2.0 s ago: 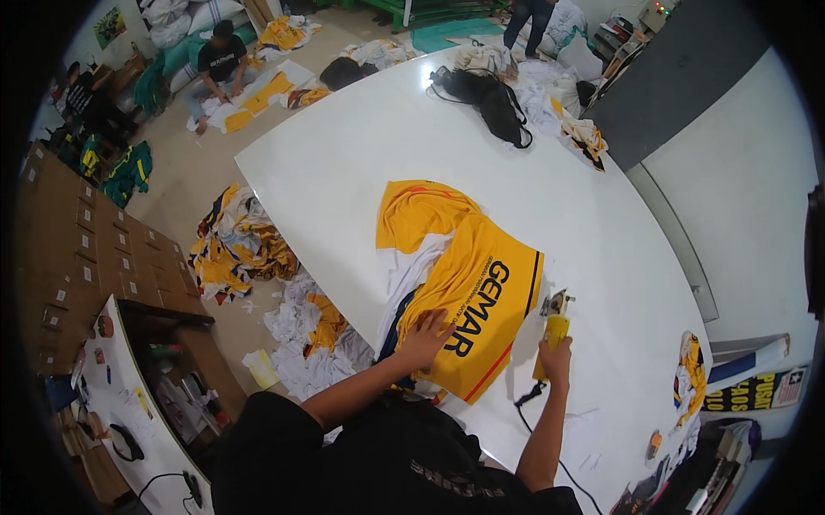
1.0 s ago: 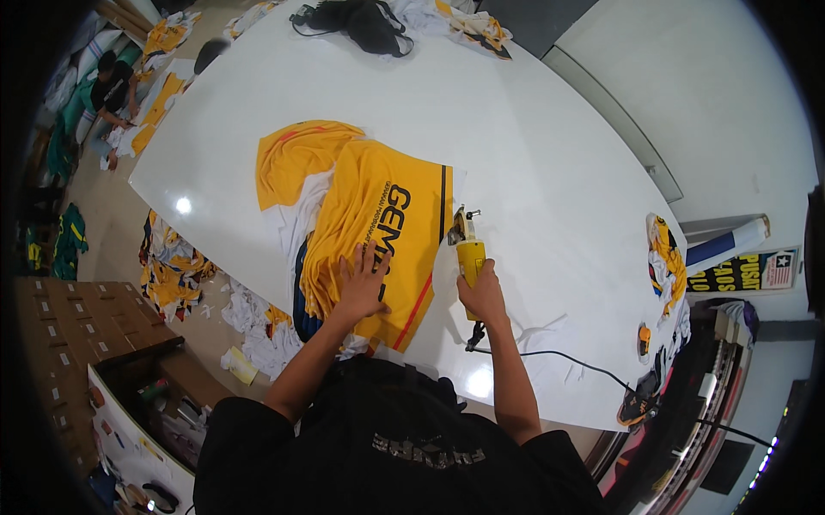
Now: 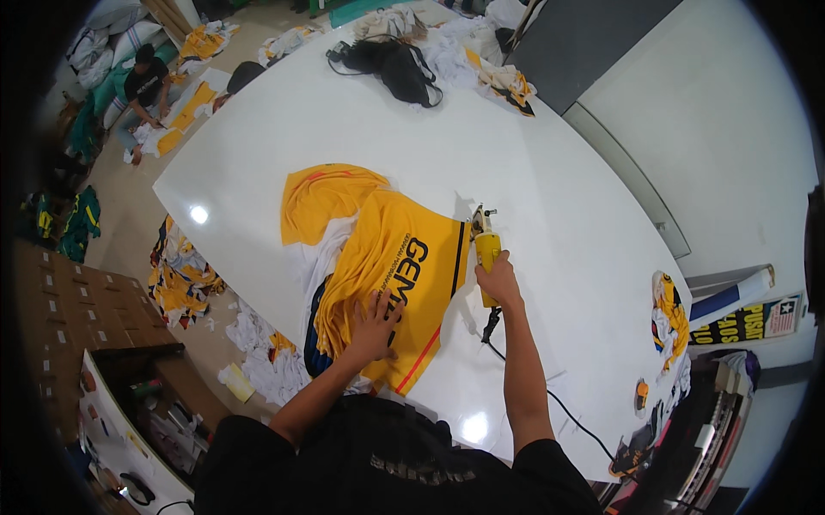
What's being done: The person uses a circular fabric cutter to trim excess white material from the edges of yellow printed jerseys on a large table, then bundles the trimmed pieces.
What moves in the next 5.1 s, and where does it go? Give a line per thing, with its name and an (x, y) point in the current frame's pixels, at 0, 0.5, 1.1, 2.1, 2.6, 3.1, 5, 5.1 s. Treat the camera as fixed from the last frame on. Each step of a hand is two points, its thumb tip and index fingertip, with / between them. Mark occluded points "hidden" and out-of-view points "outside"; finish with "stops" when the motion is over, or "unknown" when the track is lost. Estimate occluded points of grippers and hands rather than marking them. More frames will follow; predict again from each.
yellow electric rotary fabric cutter: (487, 250) (518, 304) (560, 408) (517, 389) (490, 388) (457, 399) (530, 307) (531, 306)
yellow jersey panel with GEMAR lettering: (393, 283) (394, 289) (444, 301) (421, 230) (408, 232) stops
left hand: (393, 358)/(401, 304) (390, 340)/(394, 294) (495, 279)/(492, 266) (412, 331)/(407, 275) (403, 362)/(428, 311) (395, 364)/(424, 315) (388, 366)/(419, 320) unknown
right hand: (479, 266)/(500, 259) (508, 314)/(519, 312) (553, 412)/(556, 411) (505, 399)/(519, 398) (475, 400)/(492, 402) (440, 409)/(460, 412) (515, 312)/(531, 321) (516, 310)/(533, 320)

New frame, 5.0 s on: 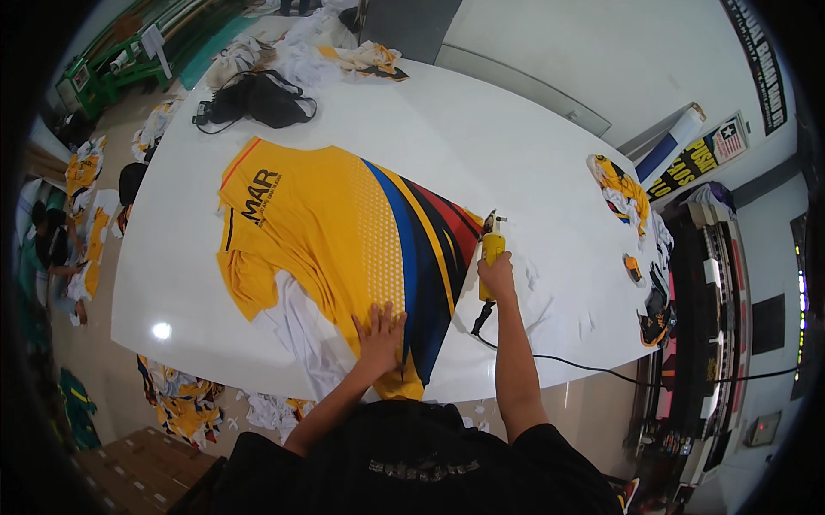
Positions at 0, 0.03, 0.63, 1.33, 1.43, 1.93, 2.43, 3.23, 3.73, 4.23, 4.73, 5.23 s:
yellow electric rotary fabric cutter: (492, 248) (493, 247) (512, 246) (543, 307) (538, 304) (515, 295) (496, 316) (549, 311) (557, 304) (558, 294) (572, 287) (575, 270)
yellow jersey panel with GEMAR lettering: (351, 245) (351, 246) (356, 268) (410, 336) (417, 365) (137, 404) (151, 415) hidden hidden hidden hidden hidden
yellow sleeve piece with white excess: (255, 288) (255, 288) (255, 288) (255, 288) (255, 288) (255, 288) (260, 273) (353, 237) (505, 321) (396, 268) (455, 255) (510, 330)
right hand: (482, 260)/(501, 260) (482, 258)/(501, 258) (510, 247)/(509, 250) (538, 305)/(537, 306) (536, 304)/(535, 304) (514, 299)/(507, 305) (494, 318)/(495, 317) (552, 316)/(549, 317) (557, 307)/(556, 308) (557, 295)/(555, 297) (575, 287)/(570, 291) (577, 274)/(569, 279)

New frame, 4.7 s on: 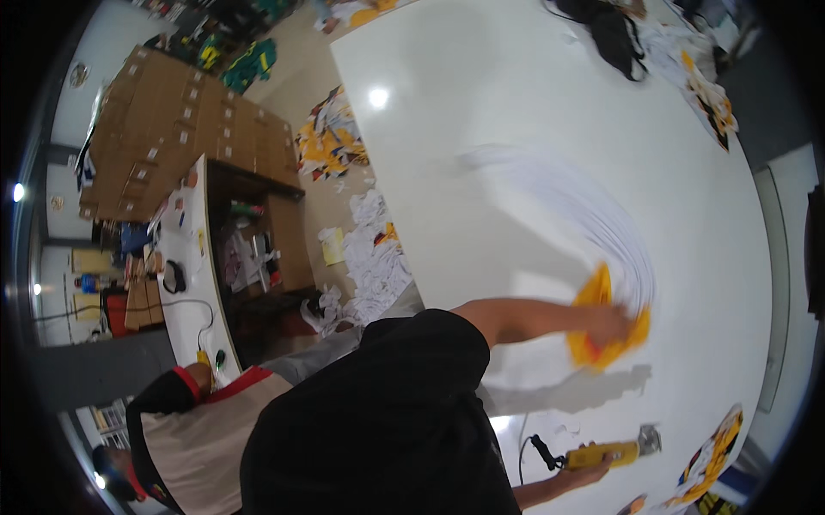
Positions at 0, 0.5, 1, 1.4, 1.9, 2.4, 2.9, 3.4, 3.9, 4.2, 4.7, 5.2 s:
yellow electric rotary fabric cutter: (611, 454) (635, 450) (636, 410) (627, 406) (614, 321) (621, 307) (593, 292) stops
yellow sleeve piece with white excess: (615, 306) (554, 403) (553, 397) (547, 384) (532, 376) stops
yellow striped jersey panel with white excess: (387, 234) (387, 234) (387, 234) (387, 234) (387, 234) (387, 234) (387, 234) (417, 212) (409, 206) (390, 214) (360, 190) (350, 52)
left hand: (604, 351)/(619, 340) (545, 395)/(569, 381) (544, 377)/(571, 353) (532, 361)/(564, 331) (463, 321)/(482, 278) (389, 227)/(386, 211) (390, 236)/(385, 235) (407, 215)/(405, 216) (398, 215)/(397, 218) (395, 228)/(394, 223) (338, 195)/(342, 168) (175, 42)/(156, 23)
right hand: (612, 458)/(605, 453) (629, 454)/(621, 447) (635, 410)/(630, 403) (626, 405)/(620, 399) (619, 315)/(609, 315) (631, 294)/(624, 300) (427, 180)/(449, 153) (404, 188)/(422, 154) (399, 187)/(416, 154) (398, 188)/(419, 155) (395, 190)/(403, 165) (506, 19)/outside

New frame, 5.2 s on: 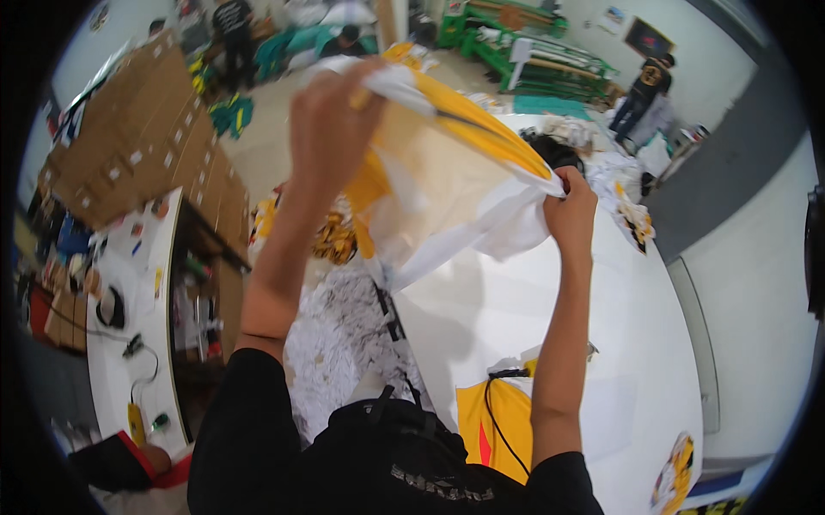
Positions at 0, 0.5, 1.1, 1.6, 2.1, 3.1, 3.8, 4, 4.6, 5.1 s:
yellow striped jersey panel with white excess: (445, 174) (569, 279) (598, 259) (626, 168) (484, 202) (455, 213) (452, 211) (464, 210) (474, 200) (491, 259)
left hand: (390, 93)/(394, 61) (572, 172)/(579, 129) (612, 116)/(611, 105) (537, 69)/(543, 58) (403, 219)/(406, 211) (371, 212)/(364, 213) (377, 221)/(373, 224) (413, 257)/(412, 256) (420, 239)/(415, 249) (475, 209)/(470, 219)
right hand: (562, 195)/(562, 176) (720, 202)/(709, 179) (775, 246)/(775, 232) (740, 275)/(746, 238) (474, 332)/(480, 324) (486, 337)/(494, 339) (489, 327)/(509, 330) (467, 296)/(489, 303) (427, 271)/(439, 268) (516, 318)/(530, 316)

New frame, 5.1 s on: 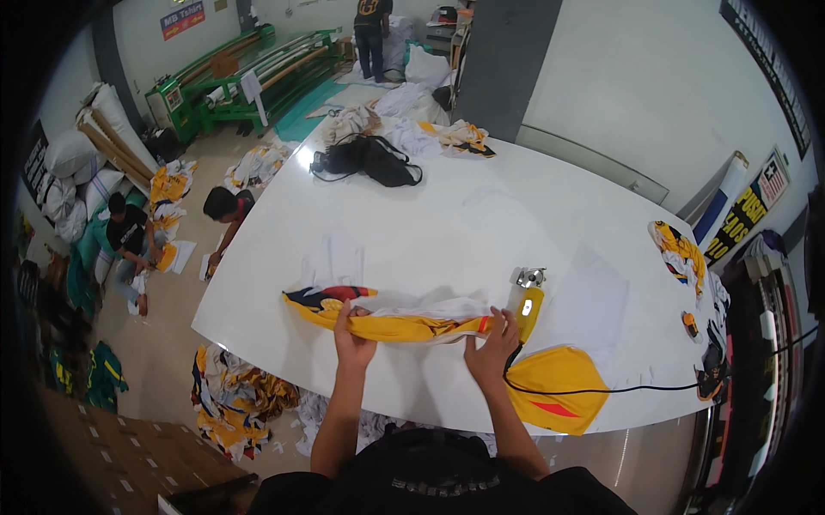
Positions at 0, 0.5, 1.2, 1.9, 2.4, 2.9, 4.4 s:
yellow striped jersey panel with white excess: (400, 322) (414, 335) (405, 366) (409, 386) (404, 391) (403, 392) (379, 361)
left hand: (344, 303)/(350, 316) (375, 321)/(379, 329) (393, 384)/(395, 363) (409, 392)/(411, 373) (402, 397)/(391, 377) (392, 391)/(372, 375) (320, 333)/(318, 323)
right hand: (467, 338)/(473, 323) (445, 337)/(437, 334) (401, 350)/(400, 345) (412, 369)/(401, 374) (412, 392)/(399, 388) (410, 392)/(389, 374) (443, 383)/(451, 386)

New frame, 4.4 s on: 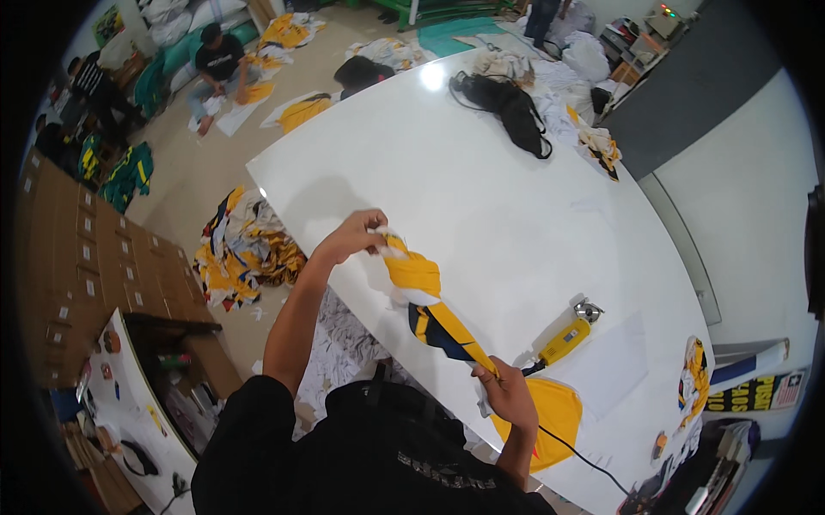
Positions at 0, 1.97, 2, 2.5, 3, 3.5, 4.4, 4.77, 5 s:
yellow striped jersey panel with white excess: (428, 306) (441, 284) (442, 284) (438, 292) (395, 283) (312, 321) hidden hidden hidden
left hand: (383, 243)/(386, 232) (417, 258)/(412, 259) (419, 258)/(413, 260) (432, 276)/(419, 267) (390, 270)/(380, 264) (310, 314)/(294, 321) (484, 191)/(467, 175) (482, 197)/(466, 172) (481, 197)/(466, 172)
right hand: (476, 366)/(478, 371) (422, 298)/(447, 274) (422, 297)/(448, 273) (427, 295)/(452, 273) (433, 303)/(439, 289) (462, 304)/(461, 301) (573, 168)/(581, 166) (595, 149)/(602, 146) (596, 152)/(599, 151)

